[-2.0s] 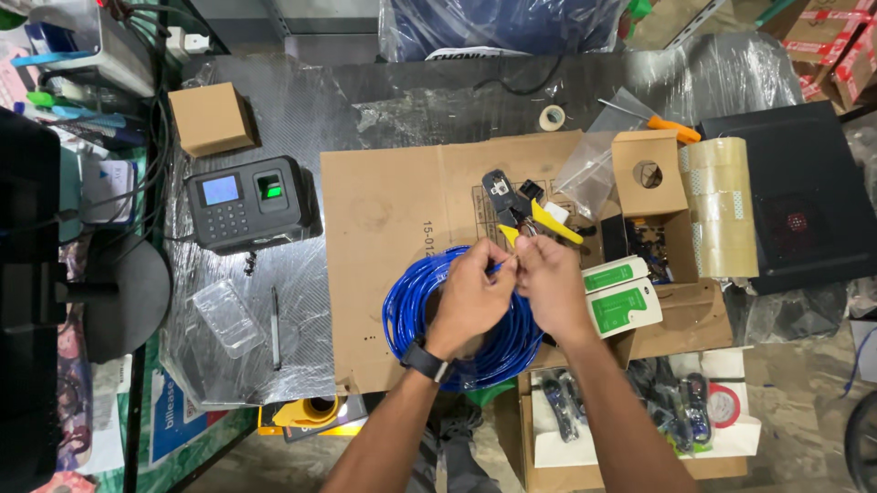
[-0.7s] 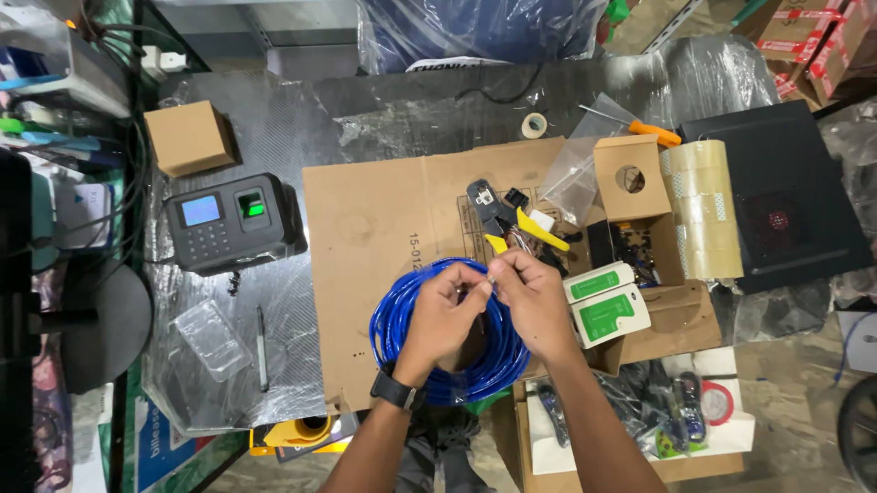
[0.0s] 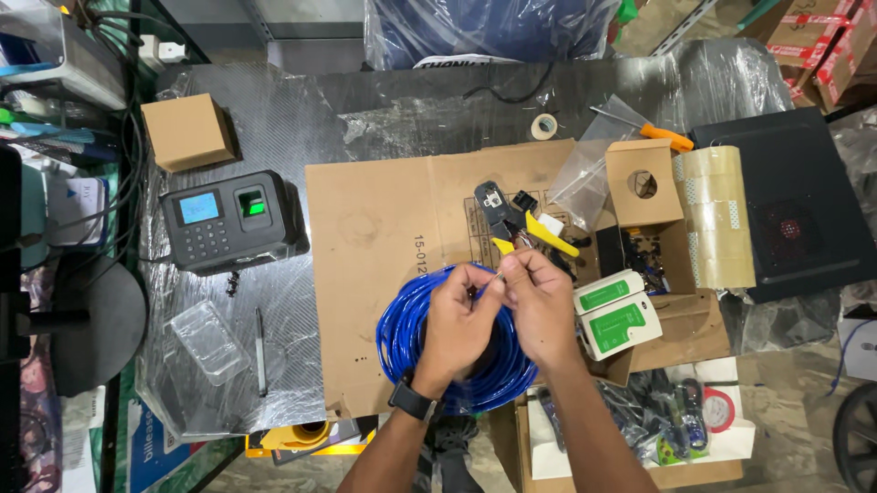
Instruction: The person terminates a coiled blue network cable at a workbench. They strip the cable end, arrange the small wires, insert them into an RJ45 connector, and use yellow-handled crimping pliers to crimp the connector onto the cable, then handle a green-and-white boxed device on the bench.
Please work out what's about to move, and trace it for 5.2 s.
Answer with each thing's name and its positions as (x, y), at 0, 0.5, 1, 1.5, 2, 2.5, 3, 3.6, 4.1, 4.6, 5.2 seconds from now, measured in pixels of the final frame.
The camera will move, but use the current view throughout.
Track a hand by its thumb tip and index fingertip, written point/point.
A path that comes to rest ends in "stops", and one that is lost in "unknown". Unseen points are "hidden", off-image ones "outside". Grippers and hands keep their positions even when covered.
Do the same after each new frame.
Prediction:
right hand: (508, 259)/(502, 269) (518, 271)/(505, 269) (513, 277)/(505, 270) (512, 276)/(503, 269) (516, 269)/(515, 256) (511, 268)/(517, 255) (511, 269)/(514, 257) (511, 269)/(514, 255) (513, 268)/(517, 259) (494, 263)/(497, 262) (504, 263)/(506, 278)

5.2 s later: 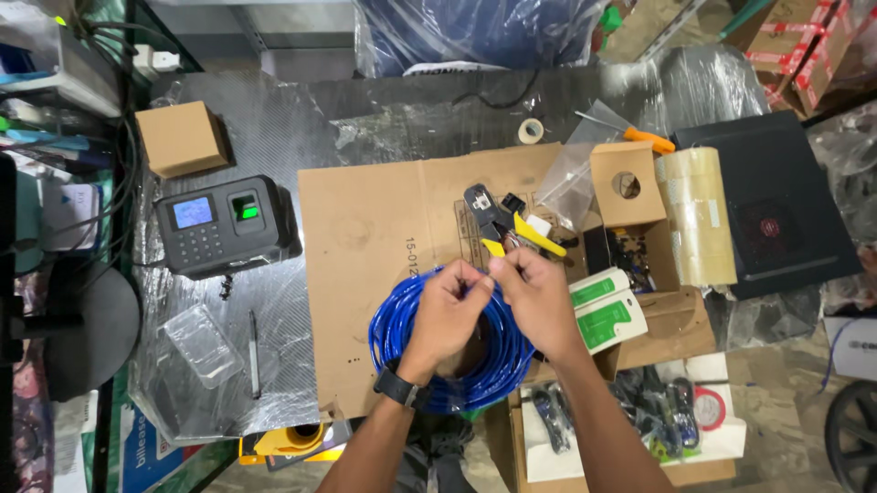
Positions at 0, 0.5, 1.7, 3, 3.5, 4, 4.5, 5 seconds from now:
yellow-handled crimping pliers: (497, 226) (496, 231) (522, 247) (507, 255) (506, 257) (530, 214) (514, 218) (514, 218)
left hand: (488, 281)/(483, 291) (485, 273)/(485, 279) (493, 271)/(493, 273) (483, 264)/(492, 277) (496, 275)/(493, 280) (483, 268)/(481, 275) (498, 279)/(494, 285) (505, 286)/(498, 290)
right hand: (494, 263)/(496, 279) (516, 237)/(514, 239) (548, 290)/(512, 259) (501, 291)/(494, 273) (500, 288)/(496, 274) (523, 252)/(550, 190) (533, 255)/(549, 235) (567, 331)/(614, 273)

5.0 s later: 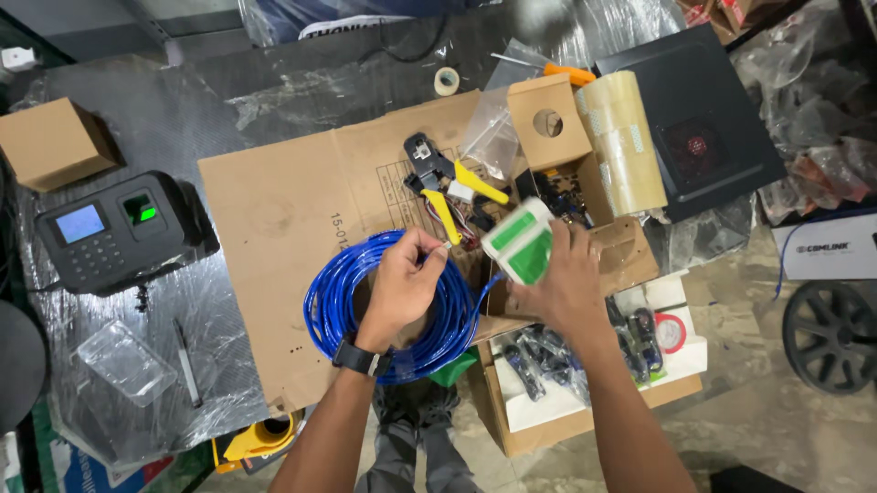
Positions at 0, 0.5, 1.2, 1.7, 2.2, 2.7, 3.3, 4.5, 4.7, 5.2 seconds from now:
green-and-white cable tester: (526, 242) (487, 216) stops
clear RJ45 connector: hidden hidden hidden (469, 234) (449, 221) (447, 228) (441, 230) (439, 237) (436, 239) (435, 232)
left hand: (442, 249)/(437, 254) (446, 249)/(440, 253) (442, 247)/(438, 251) (432, 242)/(433, 246) (434, 241)/(435, 243) (433, 240)/(434, 242) (433, 238)/(434, 242) (432, 246)/(420, 229) (425, 248)/(418, 225) (429, 242)/(411, 217)
right hand: (514, 284)/(550, 218) (528, 273)/(532, 260) (518, 296)/(524, 291) (478, 230)/(475, 215) (461, 217)/(457, 207) (457, 213)/(452, 210) (452, 219)/(444, 214) (449, 231)/(436, 226) stops

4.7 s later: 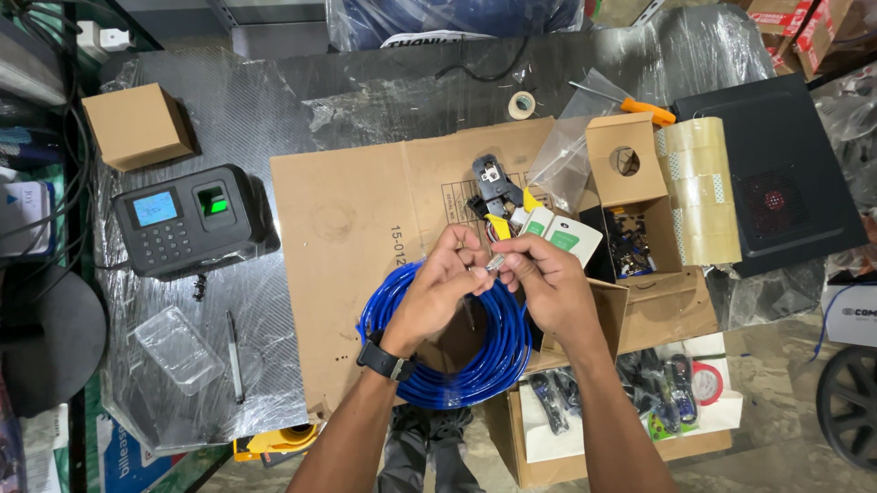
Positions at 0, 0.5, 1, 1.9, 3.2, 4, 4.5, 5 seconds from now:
clear RJ45 connector: (495, 263) (496, 256) (499, 256) (468, 233) (407, 298) (424, 294) (450, 311) (414, 311)
left hand: (486, 272)/(481, 248) (487, 265)/(473, 238) (498, 264)/(481, 245) (463, 237)/(469, 233) (388, 310)/(398, 297) (418, 297)/(421, 289) (443, 320)/(443, 297) (401, 312)/(408, 301)
right hand: (509, 257)/(496, 250) (508, 253)/(494, 245) (511, 250)/(496, 244) (463, 272)/(478, 257) (424, 300)/(416, 296) (439, 295)/(434, 293) (455, 307)/(450, 301) (434, 313)/(427, 303)

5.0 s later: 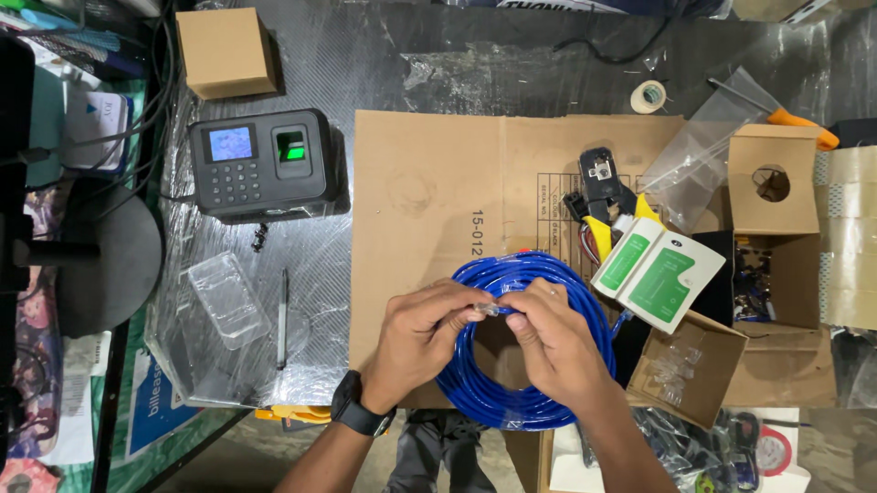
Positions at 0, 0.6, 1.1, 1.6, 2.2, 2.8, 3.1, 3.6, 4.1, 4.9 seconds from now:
coiled blue network cable: (522, 341) (526, 340) (526, 341) (525, 338) (526, 340) (512, 339) (514, 339) (518, 339) (510, 338) (507, 331)
yellow-handled crimping pliers: (611, 199) (611, 199) (611, 199) (611, 199) (611, 199) (611, 199) (611, 199) (611, 199) (604, 200) (570, 259)
clear RJ45 connector: (488, 310) (482, 307) (493, 308) (492, 304) (498, 310) (555, 303) (590, 310) (560, 319) (574, 278) hidden
left hand: (475, 307)/(486, 297) (466, 319)/(481, 298) (473, 326)/(477, 312) (475, 319)/(482, 306) (493, 311)/(498, 293) (552, 314)/(555, 288) (586, 320)/(589, 295) (554, 313)/(585, 275) (559, 276)/(576, 230) (527, 233)/(529, 237)
right hand: (510, 316)/(503, 303) (506, 312)/(496, 307) (504, 305)/(501, 311) (505, 310)/(497, 312) (512, 310)/(507, 305) (566, 299)/(562, 285) (591, 308)/(581, 288) (605, 286)/(602, 276) (570, 232)/(632, 188) (567, 310)/(564, 220)

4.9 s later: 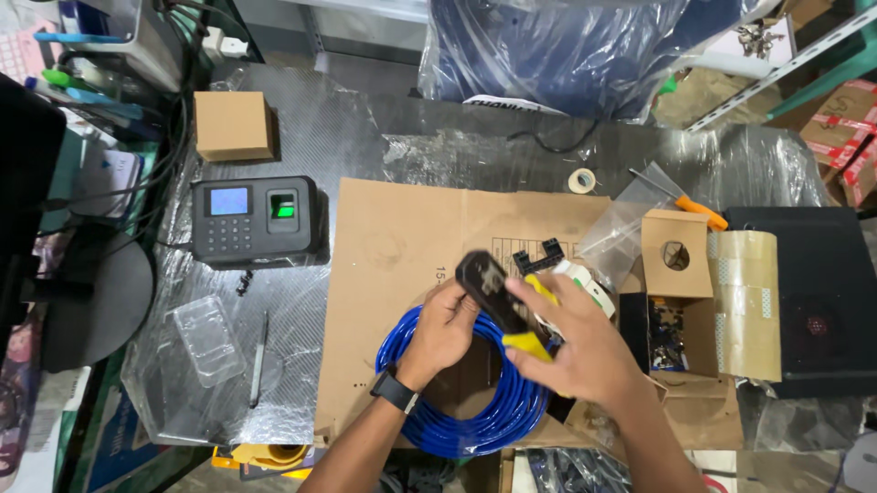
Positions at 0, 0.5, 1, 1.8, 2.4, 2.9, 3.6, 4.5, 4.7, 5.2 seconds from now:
yellow-handled crimping pliers: (514, 312) (524, 328) (515, 330) (510, 323) (513, 318) (514, 314) (529, 323) (524, 333) (528, 328) (538, 249)
clear RJ45 connector: hidden hidden hidden hidden hidden (485, 292) (485, 305) (478, 319) (484, 312) (482, 330)
left hand: (483, 288)/(485, 291) (480, 292)/(494, 284) (468, 286)/(470, 292) (478, 284)/(484, 273) (480, 275)/(477, 288) (470, 267)/(477, 303) (463, 284)/(482, 288) (468, 309)/(474, 305) (456, 302)/(479, 297) (480, 324)/(503, 318)
right hand: (513, 356)/(510, 279) (521, 374)/(511, 311) (515, 369)/(487, 310) (505, 362)/(485, 301) (514, 353)/(507, 287) (518, 346)/(545, 286) (546, 343)/(555, 316) (547, 344)/(553, 322) (535, 353)/(545, 311) (525, 284)/(553, 222)

